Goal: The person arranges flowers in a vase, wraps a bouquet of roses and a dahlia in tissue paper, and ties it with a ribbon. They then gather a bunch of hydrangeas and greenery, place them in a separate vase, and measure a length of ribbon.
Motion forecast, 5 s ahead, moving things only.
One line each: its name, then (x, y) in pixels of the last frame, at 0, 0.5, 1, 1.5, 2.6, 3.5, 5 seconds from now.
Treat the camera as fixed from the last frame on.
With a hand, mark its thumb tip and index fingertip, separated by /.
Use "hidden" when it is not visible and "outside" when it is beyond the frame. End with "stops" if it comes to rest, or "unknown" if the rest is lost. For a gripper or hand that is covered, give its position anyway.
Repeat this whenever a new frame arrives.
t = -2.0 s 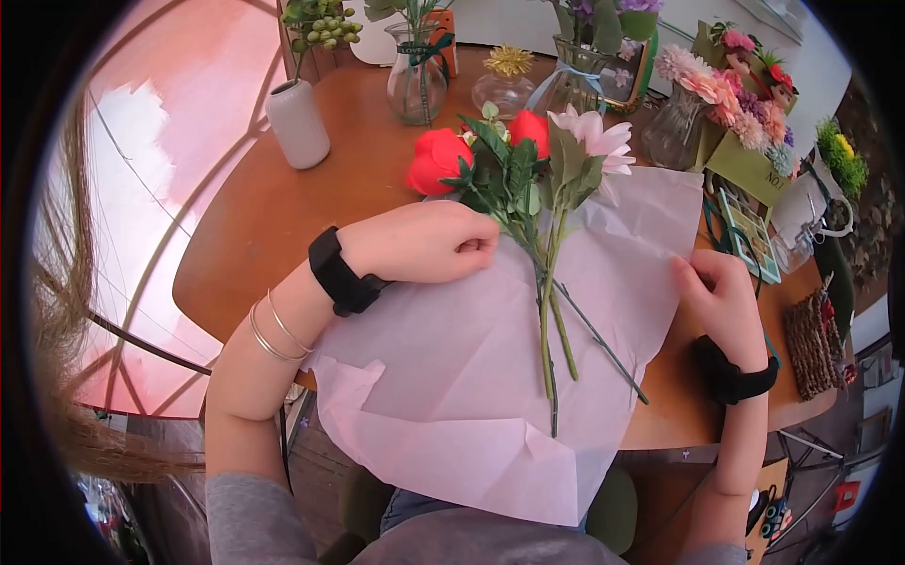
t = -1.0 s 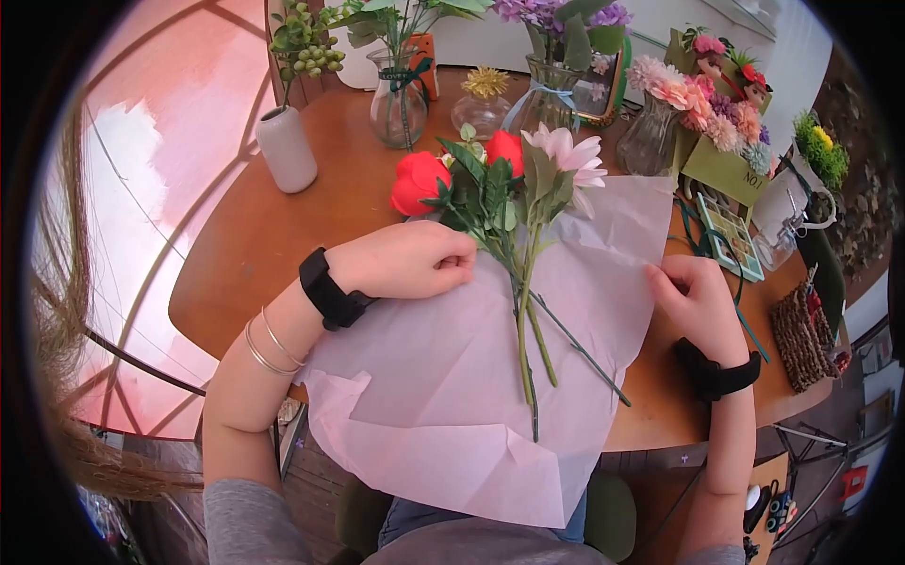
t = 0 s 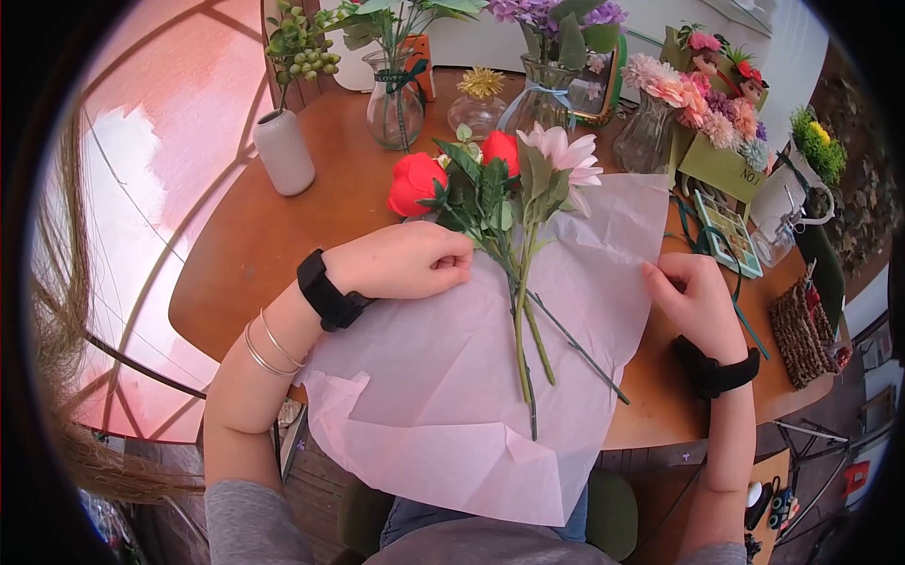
pink tissue paper: (478, 359) (478, 359) (478, 359) (478, 359) (483, 361) (471, 318) (547, 355)
left hand: (458, 275)/(448, 275) (457, 275)/(447, 274) (455, 273)/(447, 274) (442, 296)/(444, 280) (394, 399)/(418, 342) (539, 413)/(559, 398) (536, 432)/(570, 336)
right hand: (650, 272)/(671, 291) (650, 272)/(673, 290) (633, 271)/(658, 292) (525, 318)/(551, 314) (521, 355)/(549, 355) (530, 326)/(542, 325) (560, 304)/(554, 309)

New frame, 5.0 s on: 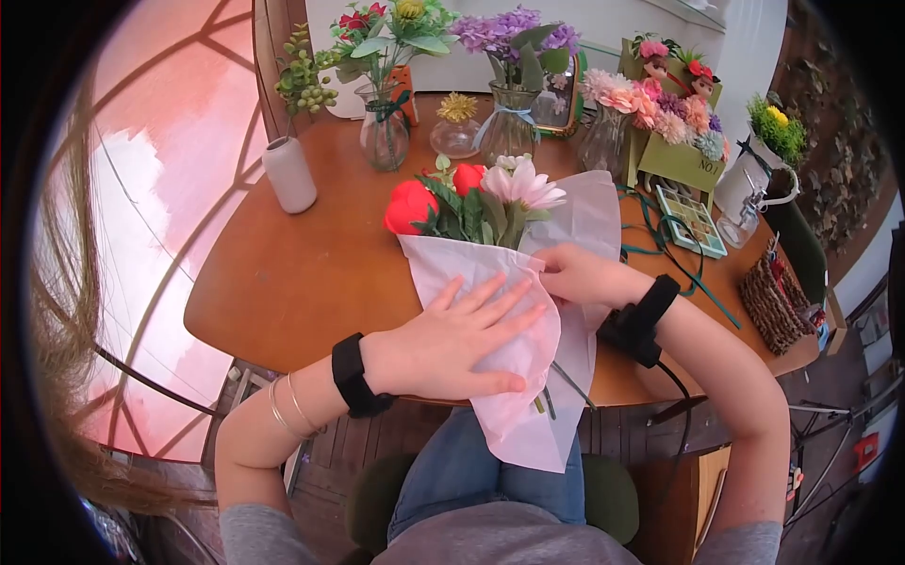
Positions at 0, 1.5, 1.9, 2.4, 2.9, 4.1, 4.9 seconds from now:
pink tissue paper: (523, 332) (545, 318) (544, 317) (531, 327) (524, 351) (517, 330) (498, 318)
left hand: (515, 387)/(536, 306) (509, 378)/(535, 314) (509, 371)/(530, 305) (509, 369)/(528, 303) (505, 369)/(516, 319) (453, 330)/(513, 317) (436, 357)/(460, 343)
right hand: (528, 283)/(525, 290) (590, 270)/(609, 277) (602, 257)/(584, 245) (564, 270)/(549, 251) (476, 280)/(461, 267) (583, 293)/(586, 303) (541, 352)/(510, 337)

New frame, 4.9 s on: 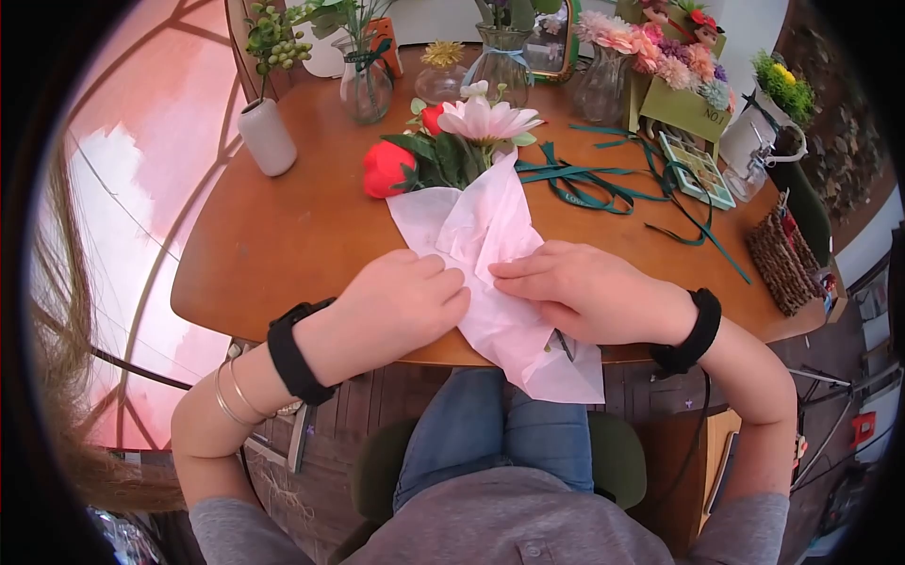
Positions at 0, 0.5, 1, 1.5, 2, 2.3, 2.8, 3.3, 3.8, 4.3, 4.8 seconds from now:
bouquet of red roses and pink dahlia: (452, 153) (460, 147) (470, 142) (472, 144) (479, 140) (480, 112) (581, 127) (496, 387) (510, 368) (514, 365) (500, 341)
pink tissue paper: (495, 268) (522, 270) (529, 257) (529, 254) (532, 250) (533, 241) (555, 355) (540, 229) (485, 455) (566, 237) (551, 238)
left hand: (428, 314)/(454, 297) (496, 258)/(508, 248) (506, 281)/(512, 261) (518, 357)/(562, 298) (513, 385)/(575, 319) (511, 371)/(572, 317) (473, 386)/(464, 342) (476, 444)/(487, 416) (503, 451)/(514, 430) (508, 454)/(516, 434) (516, 449)/(525, 424)
right hand: (544, 304)/(509, 289) (554, 305)/(537, 297) (573, 309)/(552, 293) (547, 236)/(540, 237) (508, 240)/(522, 239) (518, 228)/(510, 226) (572, 383)/(559, 326) (514, 479)/(511, 447) (526, 462)/(519, 434) (760, 342)/(730, 288) (595, 267)/(604, 281)

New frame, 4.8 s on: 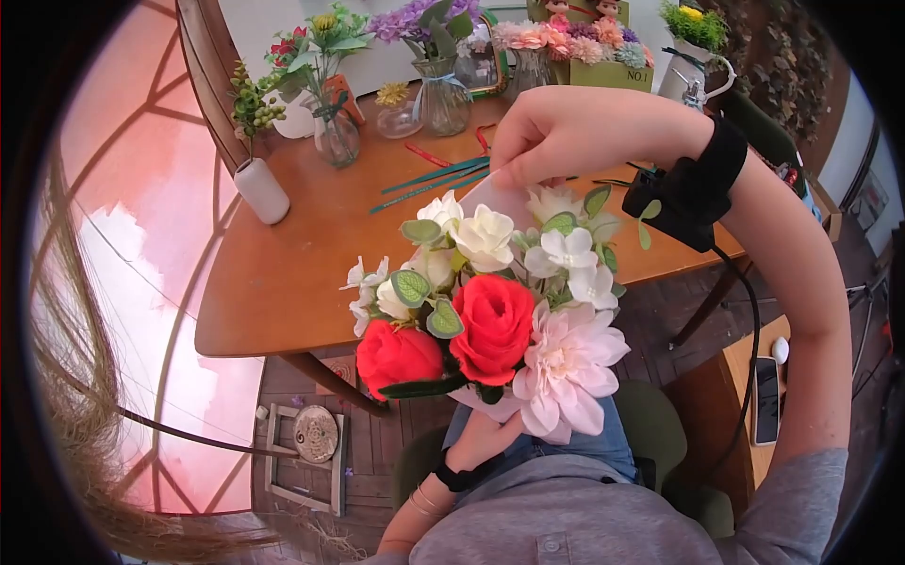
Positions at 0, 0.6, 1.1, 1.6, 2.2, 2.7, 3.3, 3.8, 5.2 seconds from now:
bouquet of red roses and pink dahlia: (489, 311) (491, 285) (499, 309) (479, 321) (495, 305) (500, 305) (424, 245) (455, 274) (461, 243)
pink tissue paper: (492, 195) (485, 149) (485, 168) (475, 211) (494, 189) (498, 172) (381, 114) (483, 383) (495, 360)
left hand: (531, 410)/(532, 383) (532, 396)/(530, 364) (528, 393)/(531, 370) (530, 396)/(532, 376) (531, 399)/(536, 386) (541, 400)/(543, 385) (500, 369)/(503, 349) (523, 383)/(524, 365) (507, 383)/(515, 359)
right hand: (506, 183)/(524, 197) (501, 110)/(504, 124) (538, 171)/(563, 184) (565, 179)/(573, 187) (542, 125)/(556, 142) (504, 147)/(520, 160) (593, 197)/(582, 212) (538, 411)/(529, 348) (513, 409)/(513, 407)

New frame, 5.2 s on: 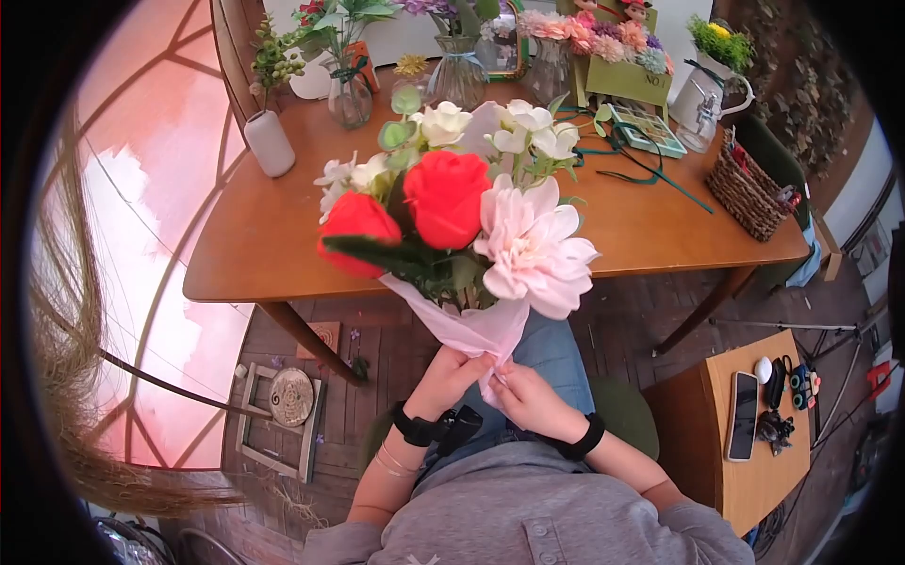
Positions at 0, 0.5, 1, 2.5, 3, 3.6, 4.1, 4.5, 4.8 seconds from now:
bouquet of red roses and pink dahlia: (460, 212) (410, 213) (286, 107) (217, 107) (154, 161) (227, 129) (166, 173) (459, 123) (456, 119)
pink tissue paper: (478, 332) (433, 329) (350, 237) (300, 211) (217, 241) (244, 230) (209, 278) (480, 255) (484, 247)
dark green ribbon: hidden hidden (517, 128) (365, 215) (398, 214) (398, 204) (400, 217) (405, 232) (413, 235)
left hand: (488, 355)/(498, 334) (447, 344)/(461, 343) (363, 260)/(383, 270) (312, 238)/(324, 203) (228, 253)/(241, 230) (240, 229)/(258, 224) (219, 296)/(236, 297) (478, 279)/(499, 293) (493, 267)/(511, 279)
right hand: (490, 383)/(490, 381) (522, 379)/(511, 356) (571, 141)/(566, 141) (384, 213)/(386, 201) (498, 190)/(503, 189) (545, 175)/(538, 171) (560, 202)/(545, 191) (606, 218)/(580, 205) (564, 260)/(546, 217)

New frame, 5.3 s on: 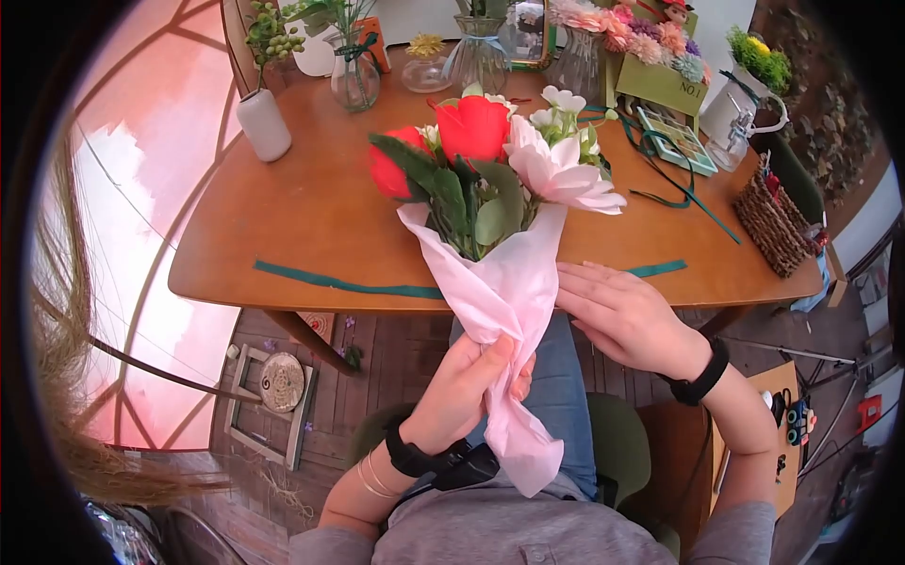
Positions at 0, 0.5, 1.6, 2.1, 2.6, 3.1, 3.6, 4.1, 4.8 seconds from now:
pink tissue paper: (502, 311) (507, 312) (504, 394) (508, 362) (513, 358) (512, 353) (508, 335) (511, 329) (508, 318)
dark green ribbon: (431, 292) (434, 295) (436, 290) (429, 286) (432, 285) (484, 228) (485, 295) (490, 280) (500, 278)
left hand: (507, 335)/(526, 338) (509, 341)/(520, 326) (510, 348)/(513, 311) (509, 338)/(529, 328) (383, 286)/(384, 268) (455, 289)/(468, 276) (449, 274)/(475, 256) (459, 304)/(461, 285) (480, 291)/(475, 277)
right hand: (583, 322)/(554, 288) (592, 318)/(575, 291) (492, 339)/(463, 293) (489, 300)/(456, 276) (494, 290)/(455, 270) (474, 303)/(464, 277) (482, 298)/(472, 280) (501, 280)/(488, 266) (533, 288)/(510, 256)

